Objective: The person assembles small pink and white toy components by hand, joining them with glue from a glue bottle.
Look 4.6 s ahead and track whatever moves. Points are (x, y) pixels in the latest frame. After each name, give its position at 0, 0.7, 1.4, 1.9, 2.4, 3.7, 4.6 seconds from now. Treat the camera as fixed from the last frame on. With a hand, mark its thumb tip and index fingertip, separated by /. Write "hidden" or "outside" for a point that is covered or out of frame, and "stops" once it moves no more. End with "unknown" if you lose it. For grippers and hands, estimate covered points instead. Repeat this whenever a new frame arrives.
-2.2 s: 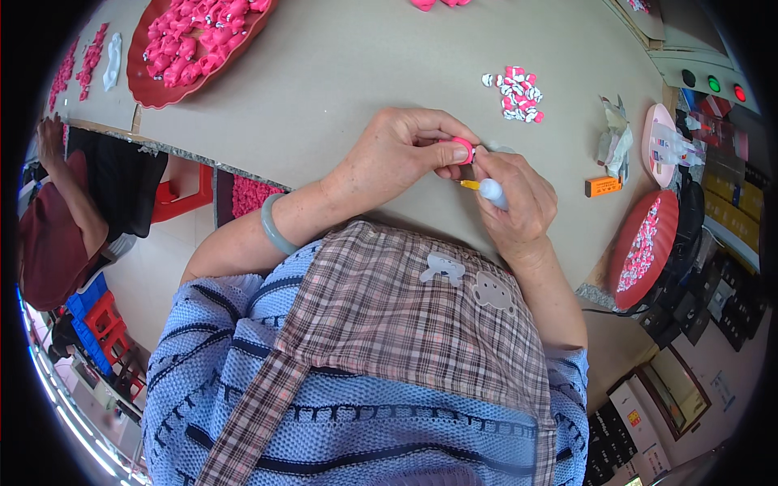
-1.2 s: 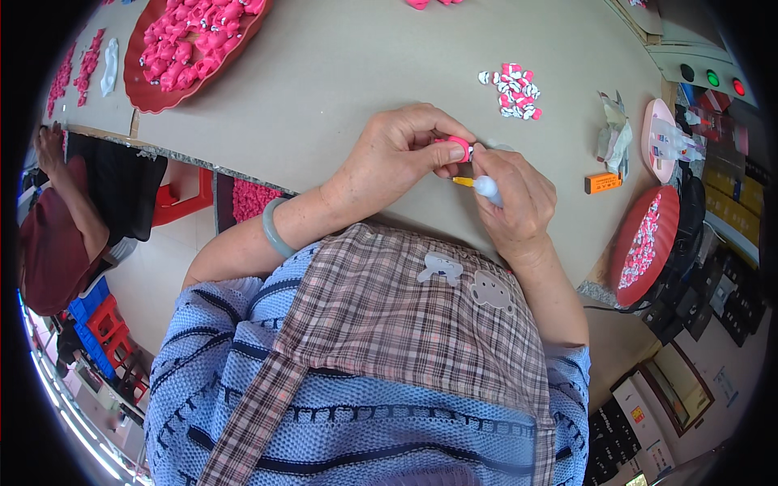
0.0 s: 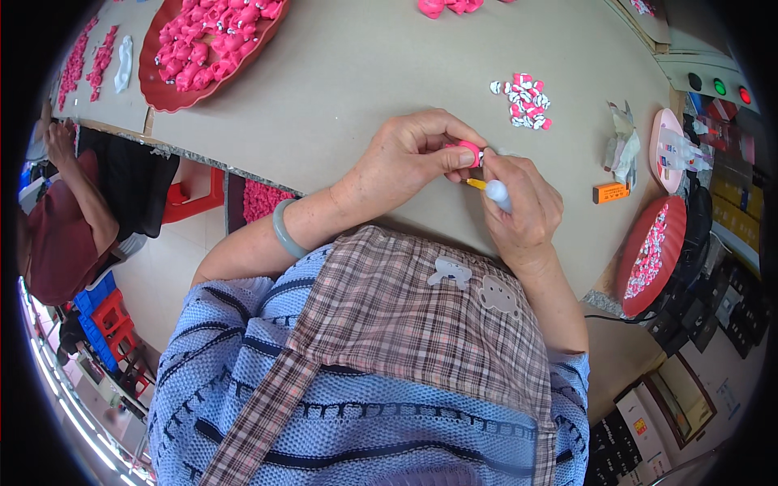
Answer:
glue bottle with yellow nozzle: (497, 192) (524, 186) (524, 180) (527, 181) (521, 175) (549, 169) (566, 184)
pink toy head shell: (469, 154) (462, 144) (449, 143) (429, 111) hidden hidden hidden
pink toy head shell: (430, 6) (430, 6) (430, 6) (430, 6) (430, 6) (449, 111) (476, 145)
small white toy face piece: (480, 156) (457, 138) (441, 120) (430, 108) hidden hidden hidden
left hand: (472, 154)/(480, 149) (440, 121)/(478, 122) (444, 117)/(473, 135) (446, 111)/(458, 123) outside (442, 96)/(459, 93) (458, 129)/(482, 122)
right hand: (489, 170)/(496, 155) (507, 168)/(514, 149) (508, 164)/(513, 147) (509, 162)/(513, 149) (506, 161)/(510, 147) (539, 164)/(554, 136) (584, 189)/(599, 145)

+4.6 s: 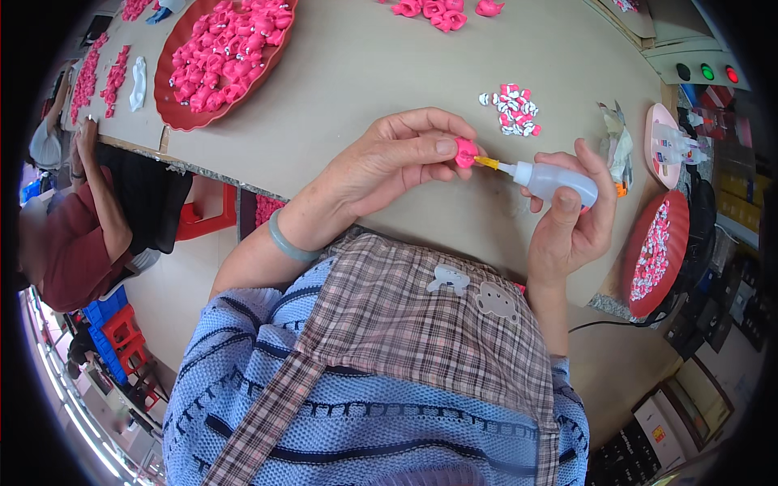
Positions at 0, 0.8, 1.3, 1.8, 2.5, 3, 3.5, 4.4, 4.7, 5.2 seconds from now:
glue bottle with yellow nozzle: (551, 182) (545, 185) (545, 186) (538, 185) (530, 180) (528, 180) (560, 156) (514, 153) (531, 156) (517, 176)
pink toy head shell: (464, 153) (462, 154) (458, 153) (455, 148) (455, 146) (458, 145) (442, 131) (411, 110) (430, 136) (455, 164)
small white toy face piece: hidden hidden hidden hidden hidden hidden hidden hidden (495, 152) (477, 164)
left hand: (446, 140)/(469, 132) (447, 145)/(465, 137) (445, 139)/(463, 138) (442, 142)/(456, 129) (445, 151)/(456, 131) (444, 140)/(459, 130) (426, 121)/(444, 116) (391, 107)/(416, 94) (421, 130)/(440, 124) (453, 157)/(464, 156)
right hand: (567, 184)/(581, 142) (549, 191)/(576, 151) (548, 196)/(576, 154) (542, 191)/(566, 153) (537, 183)/(560, 145) (531, 184)/(559, 146) (546, 159)/(567, 143) (516, 155)/(514, 143) (499, 158)/(495, 143) (477, 173)/(479, 160)

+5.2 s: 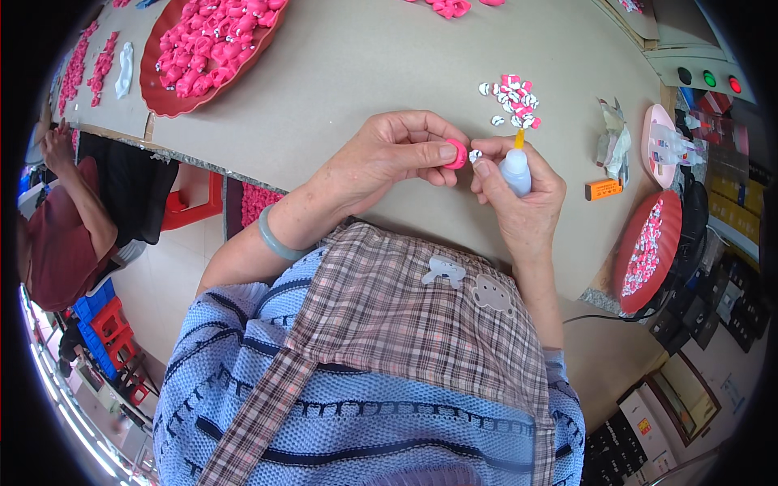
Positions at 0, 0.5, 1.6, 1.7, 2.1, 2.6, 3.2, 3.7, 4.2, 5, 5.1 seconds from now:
glue bottle with yellow nozzle: (517, 169) (512, 180) (512, 194) (508, 193) (505, 189) (495, 192) stops

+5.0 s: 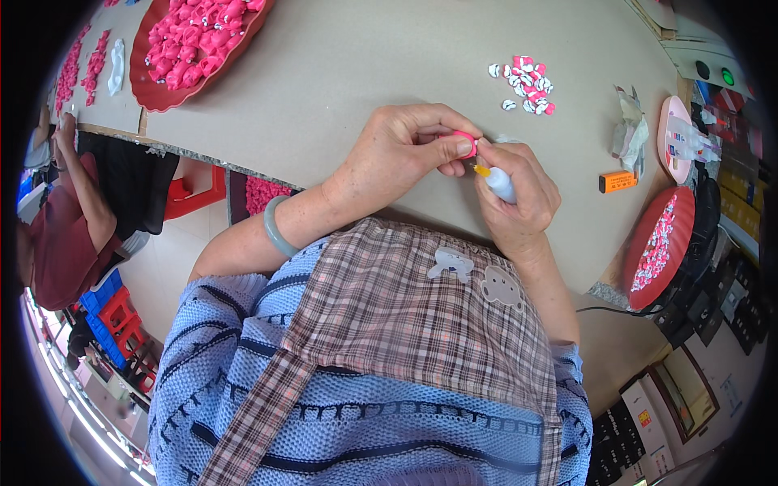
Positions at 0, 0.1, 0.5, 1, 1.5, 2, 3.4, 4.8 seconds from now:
glue bottle with yellow nozzle: (498, 182) (498, 182) (499, 181) (499, 181) (493, 180) (531, 174) (517, 166) (533, 153)
pink toy head shell: (467, 145) (467, 145) (465, 143) (464, 142) (463, 141) (461, 139) (332, 30) hidden
pink toy head shell: hidden hidden hidden hidden hidden hidden outside (419, 31)
right hand: (478, 160)/(485, 143) (478, 160)/(486, 143) (477, 160)/(486, 143) (478, 161)/(485, 143) (476, 158)/(486, 140) (500, 147)/(510, 133) (491, 146)/(497, 136) (501, 140)/(512, 123)

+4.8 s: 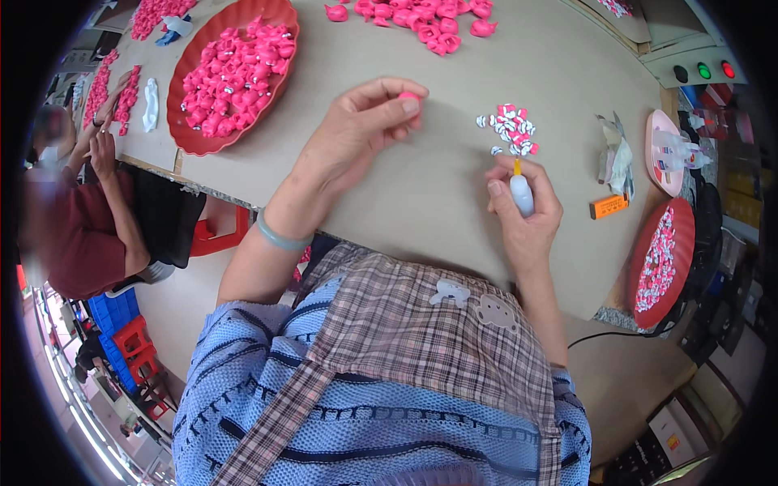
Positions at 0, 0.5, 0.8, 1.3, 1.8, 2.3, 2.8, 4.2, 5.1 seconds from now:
glue bottle with yellow nozzle: (520, 192) (516, 191) (536, 194) (542, 203) (535, 201) (536, 202) (536, 202) (522, 199) (526, 166)
pink toy head shell: (410, 100) (445, 155) (457, 168) (459, 173) (458, 174) (452, 177) (450, 179) (448, 168) (421, 153)
left hand: (414, 106)/(423, 95) (430, 139)/(458, 134) (438, 156)/(463, 148) (443, 162)/(466, 152) (442, 164)/(464, 155) (442, 167)/(455, 160) (438, 167)/(452, 163) (442, 168)/(449, 155) (412, 141)/(430, 135)
right hand: (492, 184)/(499, 168) (506, 189)/(519, 169) (516, 194)/(538, 166) (555, 208)/(568, 166) (540, 206)/(558, 164) (538, 208)/(563, 170) (541, 205)/(562, 168) (506, 200)/(537, 171) (511, 159)/(516, 144)

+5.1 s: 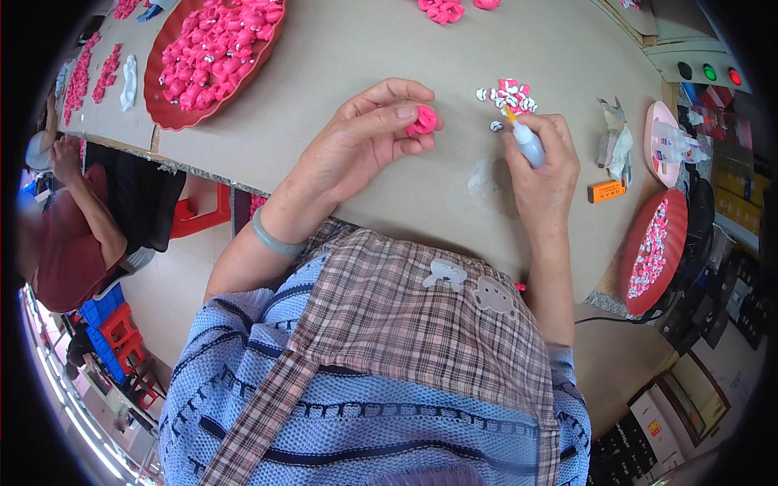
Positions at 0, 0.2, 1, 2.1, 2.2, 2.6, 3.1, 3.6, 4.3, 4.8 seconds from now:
glue bottle with yellow nozzle: (528, 142) (519, 139) (512, 143) (503, 191) (501, 192) (499, 185) (489, 192) (486, 199) stops
pink toy head shell: (422, 120) (405, 107) (404, 105) (458, 167) (456, 167) (452, 160) (454, 161) (452, 165) stops
small white toy face piece: (496, 125) (495, 124) (485, 135) (469, 171) (468, 171) (462, 165) stops
left hand: (409, 109)/(429, 103) (391, 94)/(418, 86) (389, 98)/(413, 86) (458, 164)/(471, 158) (459, 165)/(470, 157) (456, 160)/(468, 151) (457, 160)/(468, 156) (458, 165)/(467, 159) stops
right hand: (511, 134)/(518, 119) (506, 132)/(513, 121) (493, 140)/(497, 130) (458, 179)/(473, 160) (456, 179)/(471, 160) (468, 175)/(469, 151) (472, 177)/(476, 158) (464, 182)/(472, 165) stops

